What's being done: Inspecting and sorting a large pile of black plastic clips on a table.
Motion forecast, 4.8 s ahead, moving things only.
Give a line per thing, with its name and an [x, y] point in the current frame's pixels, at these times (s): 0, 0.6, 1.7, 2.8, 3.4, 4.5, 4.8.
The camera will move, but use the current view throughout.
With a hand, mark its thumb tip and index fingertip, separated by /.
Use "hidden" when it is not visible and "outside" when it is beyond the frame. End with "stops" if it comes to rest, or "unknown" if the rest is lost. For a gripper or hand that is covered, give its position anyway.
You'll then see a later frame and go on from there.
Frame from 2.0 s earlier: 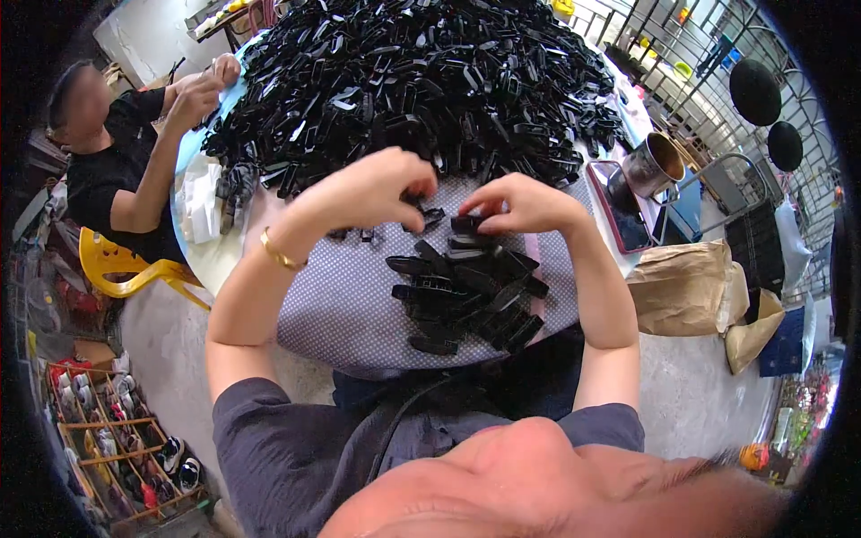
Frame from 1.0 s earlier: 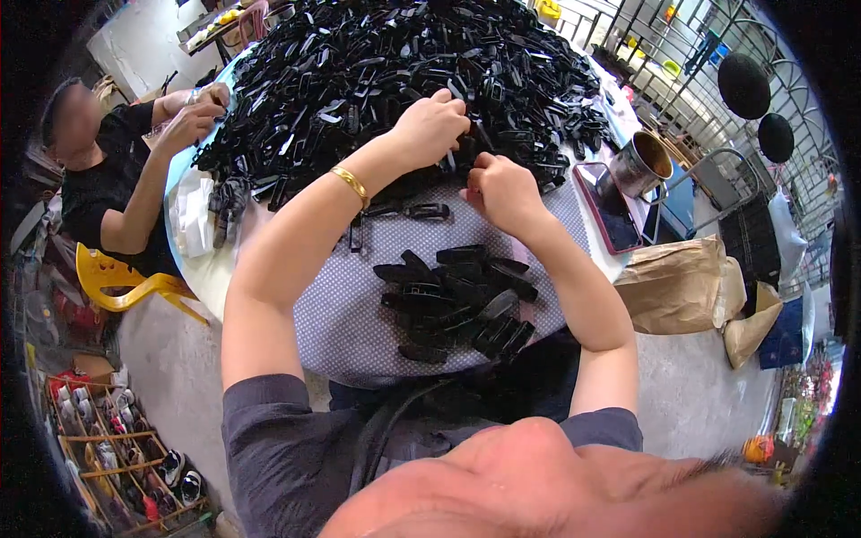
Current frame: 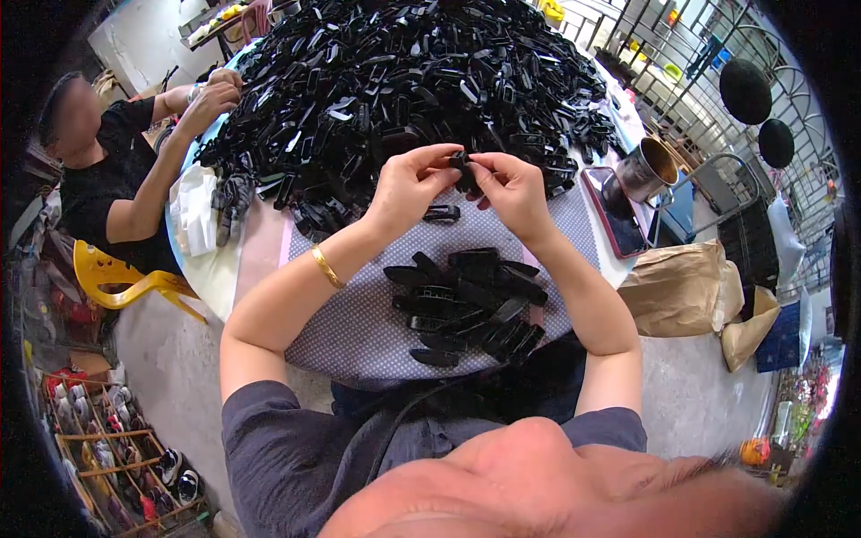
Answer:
black plastic clip: [441, 213] [441, 213] [486, 156] [470, 170] [474, 207] [492, 247] [492, 247]
left hand: [449, 174]/[457, 149] [444, 162]/[460, 150] [450, 127]/[453, 115] [457, 170]/[467, 150] [473, 224]/[491, 192] [469, 250]/[495, 218] [468, 239]/[491, 209]
right hand: [472, 170]/[465, 162] [451, 193]/[456, 181] [477, 174]/[476, 150] [459, 184]/[467, 160] [503, 168]/[500, 156] [542, 181]/[544, 169] [532, 187]/[543, 171]

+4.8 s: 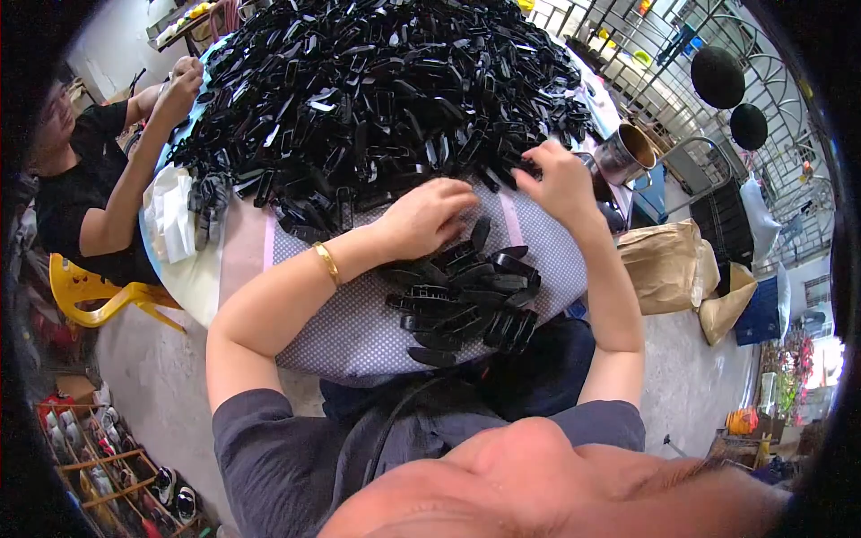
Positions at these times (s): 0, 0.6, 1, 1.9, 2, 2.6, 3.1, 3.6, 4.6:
black plastic clip: [529, 168] [453, 157] [446, 159] [447, 158] [449, 164] [448, 245] stops
black plastic clip: hidden hidden hidden hidden hidden [473, 167] [446, 162] stops
left hand: [453, 228]/[476, 197] [433, 176]/[439, 146] [432, 167]/[435, 147] [433, 152]/[444, 138] [441, 157]/[449, 140] [449, 189]/[448, 176] [436, 167]/[440, 150] [441, 176]/[446, 153] [433, 158]/[448, 145]
right hand: [515, 174]/[525, 158] [463, 146]/[449, 139] [457, 154]/[446, 151] [444, 180]/[447, 171] [462, 164]/[464, 161] [477, 179]/[473, 151] [461, 161]/[470, 141] [468, 147]/[456, 139] [438, 185]/[441, 176]

